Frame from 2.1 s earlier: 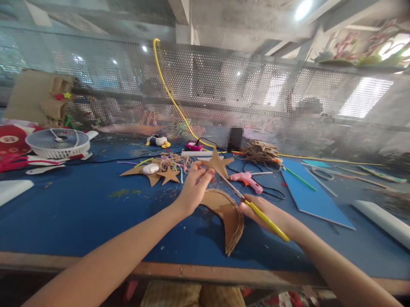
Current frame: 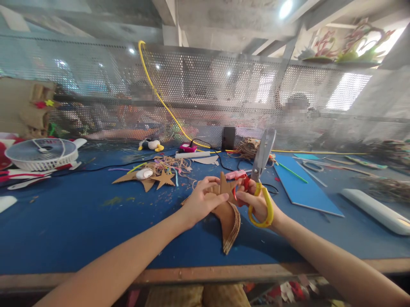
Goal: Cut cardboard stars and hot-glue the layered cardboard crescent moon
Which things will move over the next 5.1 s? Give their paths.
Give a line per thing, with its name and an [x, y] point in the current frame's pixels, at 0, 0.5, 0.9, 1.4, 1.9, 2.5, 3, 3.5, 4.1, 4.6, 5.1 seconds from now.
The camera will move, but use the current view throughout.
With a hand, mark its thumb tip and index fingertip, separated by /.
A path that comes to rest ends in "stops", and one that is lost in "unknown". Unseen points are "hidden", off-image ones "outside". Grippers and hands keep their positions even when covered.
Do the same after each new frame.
red and yellow scissors: [257, 182] [277, 167] [269, 168] [252, 179] [256, 179] [252, 183] [253, 183] [248, 187] [241, 191] stops
cardboard star: [226, 188] [216, 176] [220, 179] [224, 186] [226, 194] [221, 188] [221, 183] [206, 170] stops
left hand: [230, 195]/[225, 187] [217, 179]/[214, 187] [219, 182]/[218, 186] [219, 187]/[217, 189] [222, 194]/[217, 197] [218, 185]/[217, 186] [223, 187]/[220, 190] [210, 174]/[208, 178] [206, 171]/[205, 176] [208, 173]/[208, 178] [208, 173]/[208, 179]
right hand: [235, 192]/[237, 187] [258, 166]/[262, 167] [251, 168]/[247, 171] [236, 183]/[241, 194] [235, 187]/[237, 186] [232, 189]/[236, 194] [234, 189]/[238, 198] unknown

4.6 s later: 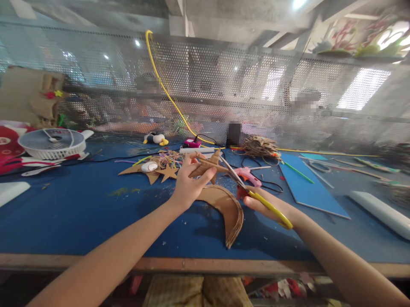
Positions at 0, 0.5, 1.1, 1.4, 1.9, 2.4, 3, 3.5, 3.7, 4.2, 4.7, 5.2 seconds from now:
red and yellow scissors: [247, 189] [246, 189] [249, 184] [248, 186] [249, 186] [262, 177] [266, 178] [265, 178] [265, 177] [255, 183] [251, 181] [251, 183]
cardboard star: [210, 165] [210, 164] [219, 171] [221, 176] [212, 167] [229, 188] [235, 187] [230, 181] [230, 180] [215, 164] [206, 158] [207, 158]
left hand: [213, 168]/[213, 173] [214, 168]/[213, 174] [225, 178]/[226, 181] [230, 184]/[230, 191] [213, 168]/[213, 187] [228, 194]/[230, 200] [226, 195]/[225, 190] [227, 192]/[223, 186] [228, 190]/[224, 188] [216, 169]/[213, 173] [209, 164]/[206, 166] [210, 165]/[206, 169]
right hand: [240, 203]/[241, 205] [241, 201]/[239, 204] [244, 192]/[239, 197] [243, 196]/[237, 199] [239, 193]/[240, 194] [245, 178]/[244, 190] [245, 179]/[244, 179] [242, 181]/[243, 179] [242, 182]/[244, 179] [240, 183]/[253, 193] [243, 183]/[261, 192] [242, 185]/[258, 193]

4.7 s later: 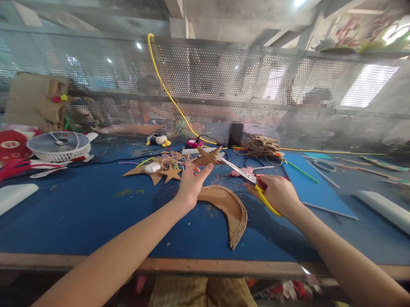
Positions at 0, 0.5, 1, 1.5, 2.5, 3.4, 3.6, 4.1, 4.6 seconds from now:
cardboard star: [209, 159] [210, 159] [209, 161] [218, 178] [223, 177] [208, 167] [208, 167] [209, 166] [197, 166]
left hand: [212, 164]/[209, 166] [213, 165]/[209, 170] [214, 166]/[214, 166] [212, 173]/[214, 171] [225, 175]/[220, 174] [214, 167]/[212, 171] [213, 166]/[214, 169] [216, 166]/[215, 168] [203, 160]/[198, 170]
right hand: [247, 183]/[265, 193] [245, 185]/[262, 193] [245, 187]/[262, 196] [246, 179]/[252, 194] [244, 188]/[252, 191] [246, 189]/[263, 193] [244, 191]/[262, 194] [244, 192]/[261, 199] [245, 185]/[261, 193]

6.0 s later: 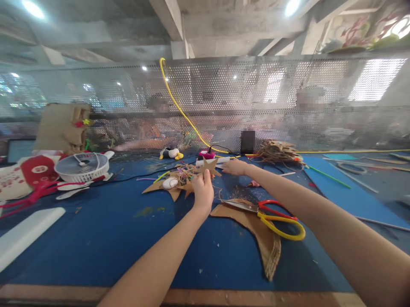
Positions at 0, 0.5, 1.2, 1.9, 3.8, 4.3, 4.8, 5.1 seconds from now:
red and yellow scissors: [259, 210] [259, 210] [259, 210] [259, 210] [258, 207] [263, 198] [268, 187] [268, 188]
cardboard star: [209, 168] [223, 168] [243, 179] [249, 162] hidden hidden hidden hidden
grey paper piece: [222, 165] [228, 151] [251, 161] [225, 166] hidden [227, 168] [226, 167] [235, 171]
left hand: [207, 170]/[213, 178] [224, 174]/[226, 179] [240, 185]/[231, 179] [221, 174]/[221, 181] unknown
right hand: [222, 172]/[221, 166] [233, 147]/[234, 160] [253, 180]/[245, 175] [255, 161]/[251, 159] [271, 217]/[275, 215] unknown

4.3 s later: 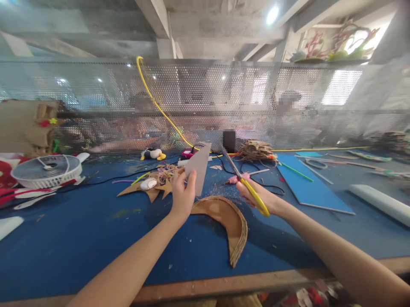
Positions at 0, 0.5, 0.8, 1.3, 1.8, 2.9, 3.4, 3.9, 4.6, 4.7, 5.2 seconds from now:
red and yellow scissors: [235, 195] [238, 185] [237, 185] [240, 184] [238, 189] [242, 186] hidden hidden [245, 175] stops
grey paper piece: [198, 168] [197, 167] [205, 171] [207, 171] [205, 179] [207, 177] [207, 183] [208, 184] [207, 183] [207, 181] [216, 192]
left hand: [193, 172]/[196, 173] [193, 172]/[197, 175] [199, 175]/[203, 177] [202, 175]/[206, 177] [206, 174]/[204, 168] [210, 180]/[212, 182] [211, 190]/[210, 189] [209, 190]/[208, 184] [209, 186]/[208, 183] [208, 183]/[206, 184] [221, 201]/[215, 191]

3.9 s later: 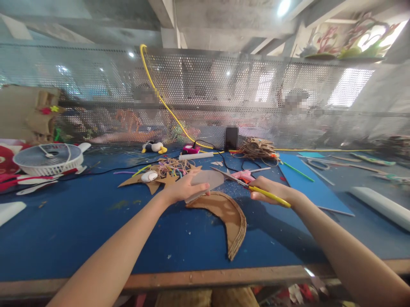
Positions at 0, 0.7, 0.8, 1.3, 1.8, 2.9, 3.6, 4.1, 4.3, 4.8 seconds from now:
red and yellow scissors: hidden [247, 172] [247, 172] [247, 173] [245, 174] [244, 174] [242, 172] [233, 167] [226, 158] [206, 162]
grey paper piece: [209, 179] [208, 178] [207, 176] [216, 187] [216, 181] hidden [194, 184] [204, 181] [203, 177] [201, 178]
left hand: [210, 185]/[209, 179] [210, 181]/[208, 178] [209, 178]/[207, 179] [221, 196]/[215, 186] [216, 187]/[216, 188] [215, 185]/[213, 189] [231, 188]/[231, 186] [202, 187]/[195, 183] [200, 184]/[192, 180] [196, 180]/[188, 183]

